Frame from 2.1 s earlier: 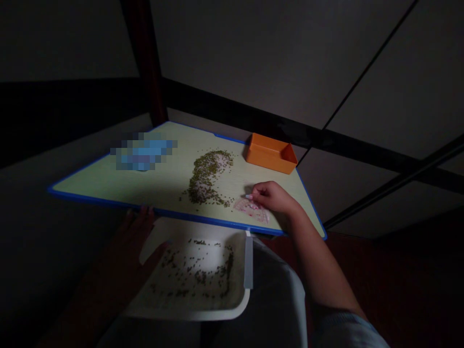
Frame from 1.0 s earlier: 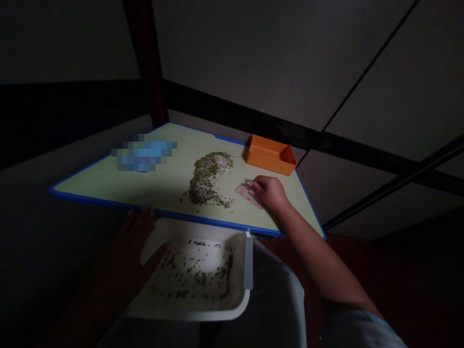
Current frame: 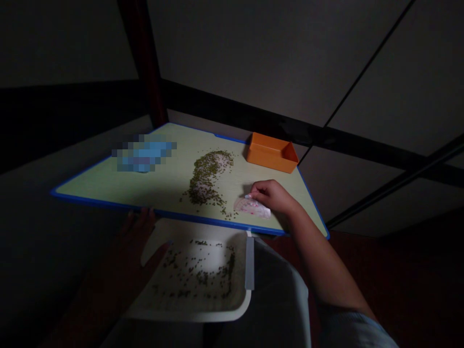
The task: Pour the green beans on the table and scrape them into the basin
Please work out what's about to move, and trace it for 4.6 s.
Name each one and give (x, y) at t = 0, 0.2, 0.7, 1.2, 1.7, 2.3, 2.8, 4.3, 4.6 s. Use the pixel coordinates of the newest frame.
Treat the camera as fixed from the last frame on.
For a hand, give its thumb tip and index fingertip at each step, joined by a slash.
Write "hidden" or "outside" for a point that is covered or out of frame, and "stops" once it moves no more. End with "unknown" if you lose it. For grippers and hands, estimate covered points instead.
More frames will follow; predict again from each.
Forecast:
pink transparent protractor: (252, 207) (255, 211) (256, 216) (254, 215) (246, 214) (244, 214) (242, 214) (253, 214) (251, 214)
right hand: (247, 196)/(255, 201) (248, 200)/(257, 204) (247, 205)/(256, 209) (246, 203)/(256, 207) (240, 204)/(251, 207) (239, 202)/(252, 207) (237, 203)/(249, 207) (247, 202)/(257, 207) (245, 203)/(255, 208)

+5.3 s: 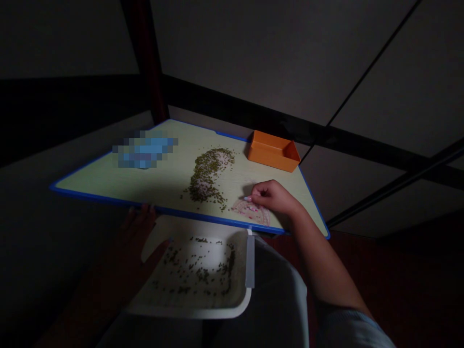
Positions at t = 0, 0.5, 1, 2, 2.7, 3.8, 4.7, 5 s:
pink transparent protractor: (251, 212) (255, 201) (260, 205) (251, 211) (250, 211) (248, 213) stops
right hand: (246, 200)/(257, 205) (255, 190)/(263, 197) (259, 193)/(265, 199) (246, 200)/(256, 205) (247, 198)/(255, 204) (243, 202)/(252, 208) stops

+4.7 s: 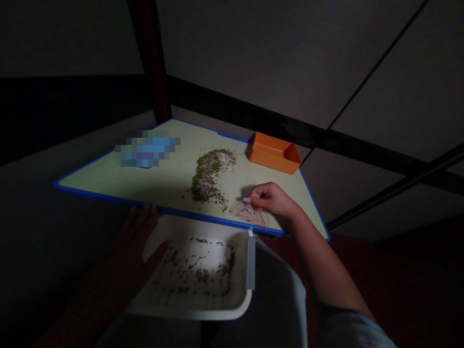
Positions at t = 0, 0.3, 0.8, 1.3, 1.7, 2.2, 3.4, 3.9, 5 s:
pink transparent protractor: (249, 214) (248, 213) (248, 214) (245, 212) (245, 214) (243, 213) (256, 197) (253, 197) (222, 208)
right hand: (244, 202)/(254, 208) (245, 202)/(255, 208) (243, 203)/(254, 209) (242, 200)/(250, 206) (242, 201)/(251, 207) (239, 203)/(250, 208) (256, 185)/(260, 190) (254, 185)/(258, 191) (229, 197)/(232, 200)

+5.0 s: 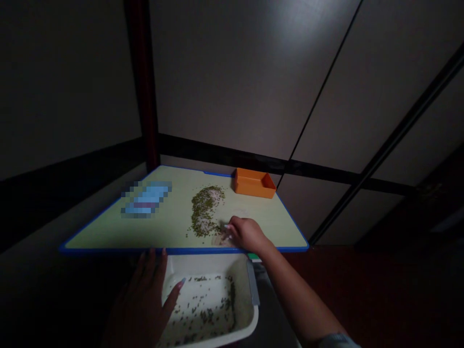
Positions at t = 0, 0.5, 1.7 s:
pink transparent protractor: (224, 238) (217, 229) (227, 222)
right hand: (229, 227)/(231, 229) (219, 226)/(223, 223) (230, 216)/(231, 214)

